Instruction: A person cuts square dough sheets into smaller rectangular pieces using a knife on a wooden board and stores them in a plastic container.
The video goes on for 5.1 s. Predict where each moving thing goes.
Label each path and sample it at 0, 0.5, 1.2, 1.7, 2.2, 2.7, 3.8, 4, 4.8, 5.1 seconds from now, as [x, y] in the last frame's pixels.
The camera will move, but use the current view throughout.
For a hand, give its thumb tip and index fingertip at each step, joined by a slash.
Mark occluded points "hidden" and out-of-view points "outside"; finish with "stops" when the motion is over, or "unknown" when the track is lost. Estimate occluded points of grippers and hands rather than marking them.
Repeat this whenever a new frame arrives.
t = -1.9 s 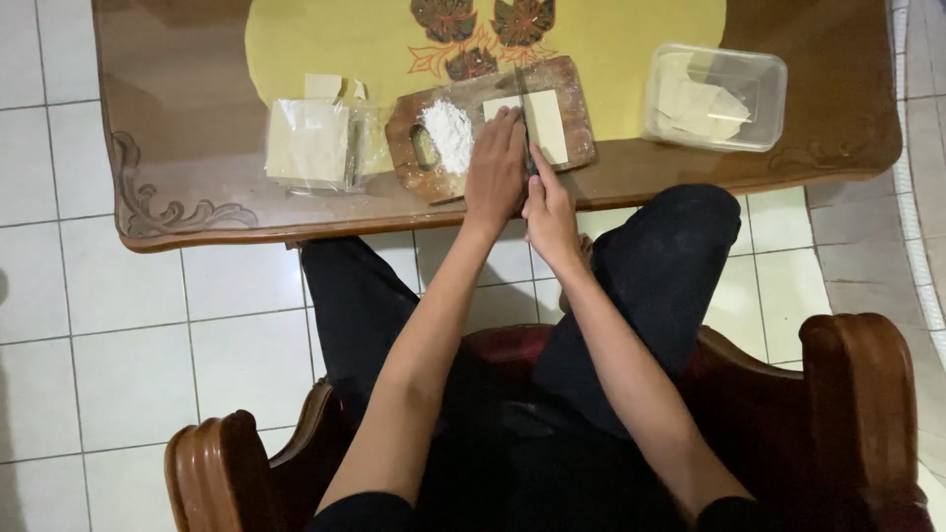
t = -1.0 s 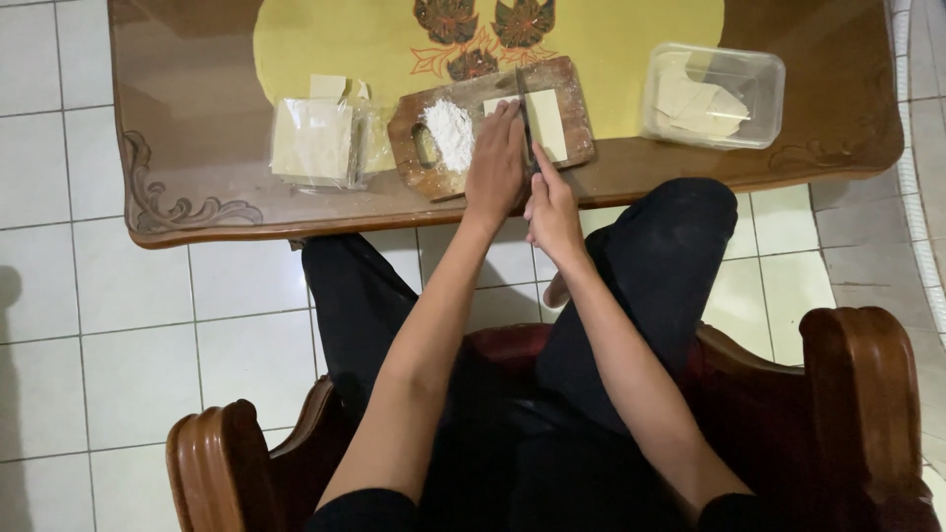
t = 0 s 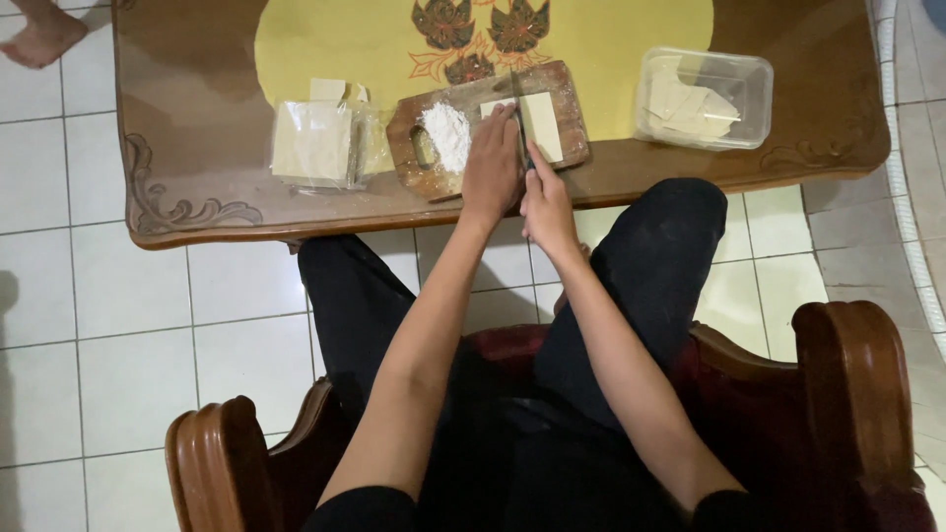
black-handled kitchen knife: [522, 142] [522, 143] [526, 160] [526, 160] [522, 152] [525, 164] [527, 183] [526, 185] [529, 193] [530, 197]
right hand: [535, 174]/[528, 145] [534, 174]/[527, 147] [539, 197]/[531, 167] [540, 200]/[531, 171] [532, 188]/[532, 155] [534, 196]/[535, 165] [537, 214]/[534, 183] [537, 218]/[534, 185] [542, 232]/[535, 199] [542, 236]/[534, 204]

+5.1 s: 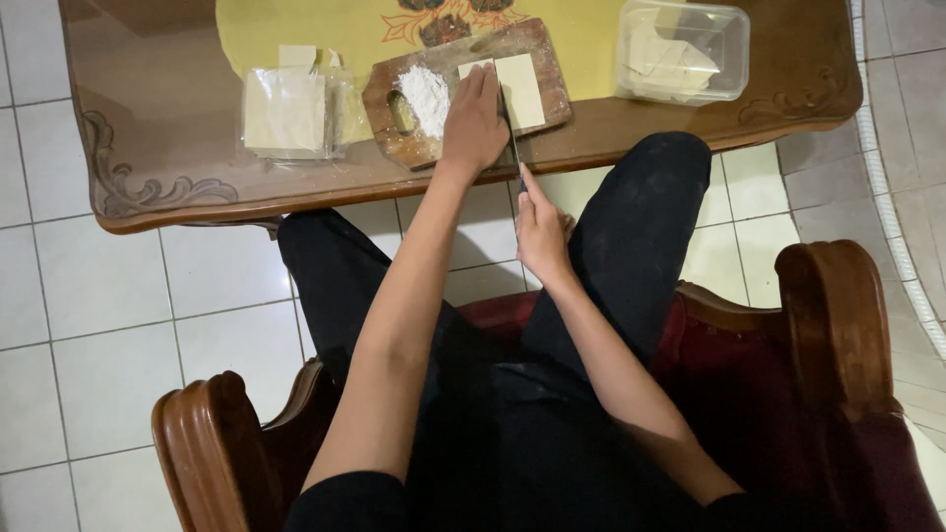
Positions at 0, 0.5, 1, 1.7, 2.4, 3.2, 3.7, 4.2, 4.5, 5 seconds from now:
black-handled kitchen knife: [516, 155] [538, 146] [548, 130] [553, 124] [555, 118] [554, 121] [569, 120] [554, 120] stops
left hand: [492, 116]/[494, 68] [489, 110]/[494, 70] [490, 95]/[481, 65] [500, 58]/[498, 47] [519, 57]/[528, 30] [519, 73]/[531, 39] [506, 77]/[535, 17] [479, 106]/[482, 83] [485, 128]/[478, 89] [487, 126]/[480, 94]
right hand: [530, 194]/[521, 164] [542, 190]/[549, 155] [556, 159]/[554, 130] [560, 147]/[560, 122] [562, 147]/[563, 121] [559, 150]/[562, 122] [573, 145]/[578, 120] [558, 150]/[561, 123] stops

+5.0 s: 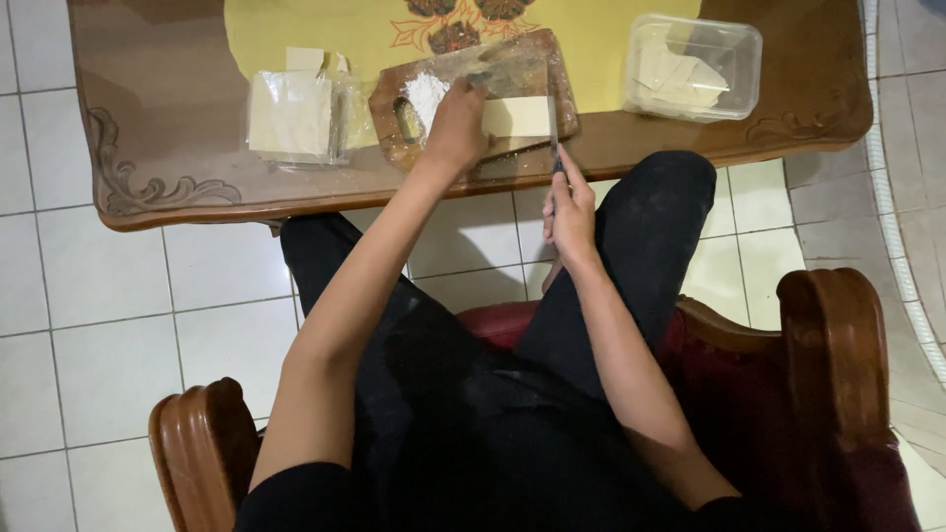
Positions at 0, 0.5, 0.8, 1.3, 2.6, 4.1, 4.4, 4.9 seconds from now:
black-handled kitchen knife: [554, 140] [549, 139] [525, 140] [514, 146] [517, 149] [514, 113] [559, 111] [566, 124]
left hand: [492, 141]/[485, 109] [490, 141]/[487, 95] [505, 148]/[512, 119] [503, 158]/[508, 128] [503, 155]/[512, 132] [495, 151]/[508, 119] [487, 126]/[487, 78] [477, 135]/[493, 92]
right hand: [559, 173]/[563, 145] [553, 173]/[558, 143] [531, 179]/[535, 146] [518, 182]/[520, 149] [524, 182]/[524, 151] [522, 127]/[516, 100] [566, 132]/[566, 103] [572, 156]/[572, 130]

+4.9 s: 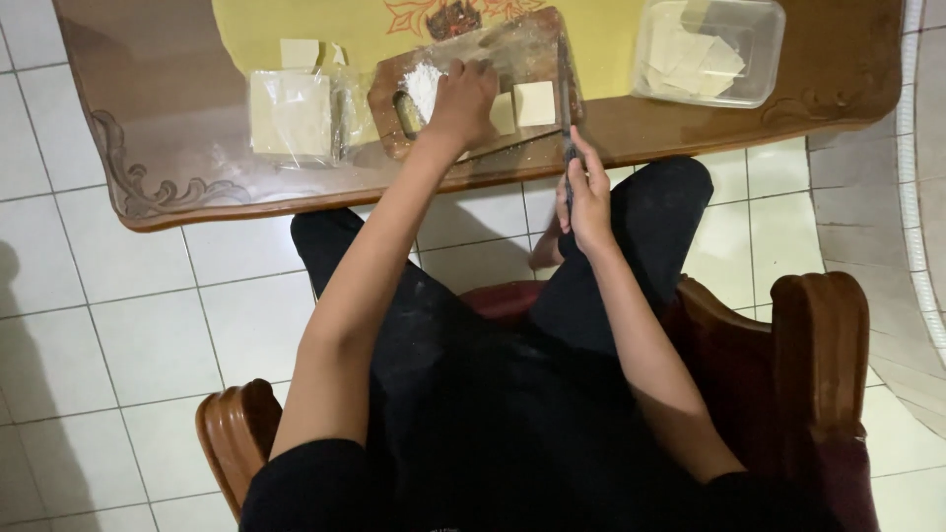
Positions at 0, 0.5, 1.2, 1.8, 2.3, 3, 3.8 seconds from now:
black-handled kitchen knife: [568, 126] [557, 129] [554, 132] [556, 134] [556, 140] [552, 154] [631, 103]
stack of pale dough sheets: [523, 106] [534, 102] [536, 99] [527, 84] [528, 88] [526, 93] [588, 153]
left hand: [478, 129]/[494, 83] [516, 103]/[536, 50] [517, 114]/[533, 70] [525, 91]/[538, 79] [529, 96]/[537, 80] [531, 95]/[538, 78] [570, 145]/[573, 130]
right hand: [573, 160]/[574, 129] [568, 165]/[567, 133] [565, 165]/[562, 135] [568, 165]/[565, 136] [565, 175]/[561, 144] [562, 188]/[558, 160] [587, 145]/[645, 98]

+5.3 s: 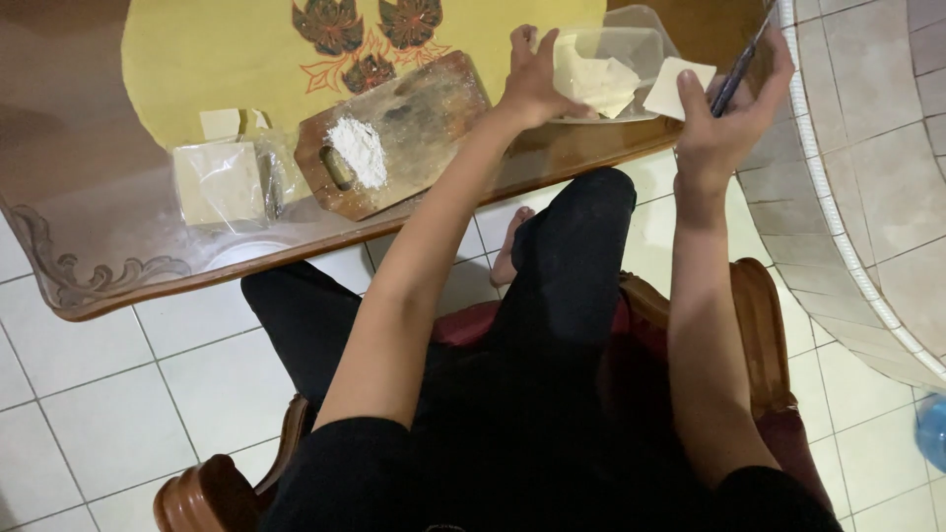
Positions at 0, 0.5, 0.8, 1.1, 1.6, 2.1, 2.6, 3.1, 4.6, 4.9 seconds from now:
black-handled kitchen knife: [748, 56] [704, 71] [717, 95] [709, 117] [646, 161] [641, 155] [641, 159] [648, 178] [420, 175] [412, 180]
stack of pale dough sheets: [680, 89] [594, 87] [594, 87] [594, 87] [594, 87] [594, 87] [594, 87] hidden hidden hidden
clear plastic container lid: [606, 62] [607, 26] [616, 37] [603, 75] [602, 74] [601, 70] [594, 80] stops
left hand: [597, 115]/[554, 31] [587, 62]/[542, 32] [593, 90]/[549, 34] [588, 133]/[561, 43] [580, 129]/[562, 37] [586, 120]/[560, 35] [573, 123]/[556, 41] [334, 176]/[323, 169] [270, 187]/[247, 162] [262, 184]/[251, 166]
right hand: [691, 70]/[767, 32] [671, 61]/[718, 69] [677, 102]/[713, 104] [670, 120]/[706, 123] [612, 176]/[649, 168] [602, 175]/[639, 162] [605, 176]/[637, 167] [626, 200]/[649, 187] [436, 206]/[431, 172] [428, 213]/[423, 180]

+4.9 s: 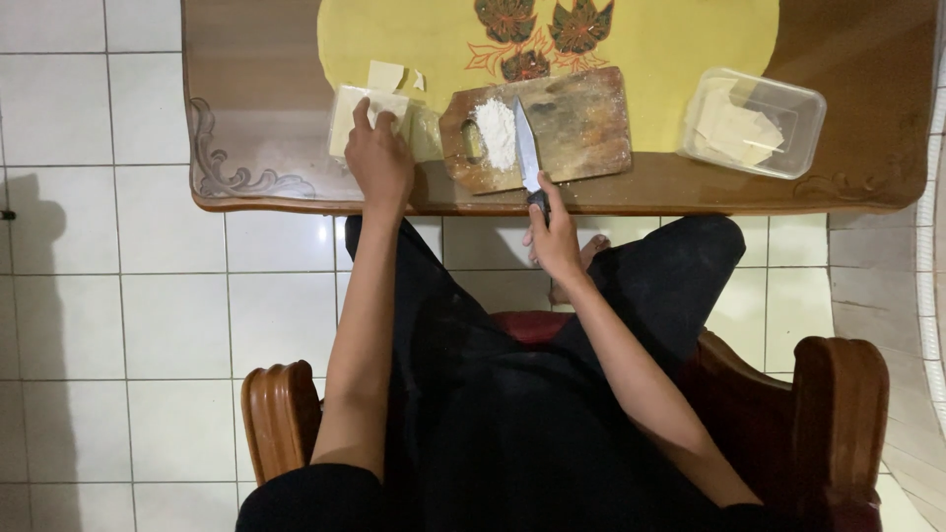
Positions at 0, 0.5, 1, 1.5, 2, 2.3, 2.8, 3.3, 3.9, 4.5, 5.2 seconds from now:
black-handled kitchen knife: [531, 174] [527, 176] [528, 176] [531, 174] [536, 172] [552, 157] [572, 127] [579, 131] [580, 135] [557, 159] [512, 176]
square pale dough sheet: [370, 118] [372, 115] [373, 115] [387, 115] [425, 112] [439, 116] [506, 139] [519, 142] [505, 147] stops
left hand: [394, 141]/[392, 121] [389, 141]/[390, 138] [387, 139]/[391, 139] [401, 140]/[404, 139] [399, 110]/[400, 115] [404, 113]/[420, 104] [474, 131]/[492, 126] [485, 130]/[493, 125] [486, 126]/[500, 116] [502, 151]/[507, 130] [496, 174]/[514, 144]
right hand: [536, 209]/[539, 177] [533, 210]/[535, 177] [535, 210]/[540, 178] [532, 205]/[534, 165] [542, 205]/[547, 167] [552, 193]/[564, 156] [553, 158]/[586, 119] [552, 164]/[592, 125] [540, 181]/[593, 132] [560, 200]/[570, 159] [530, 216]/[518, 187]

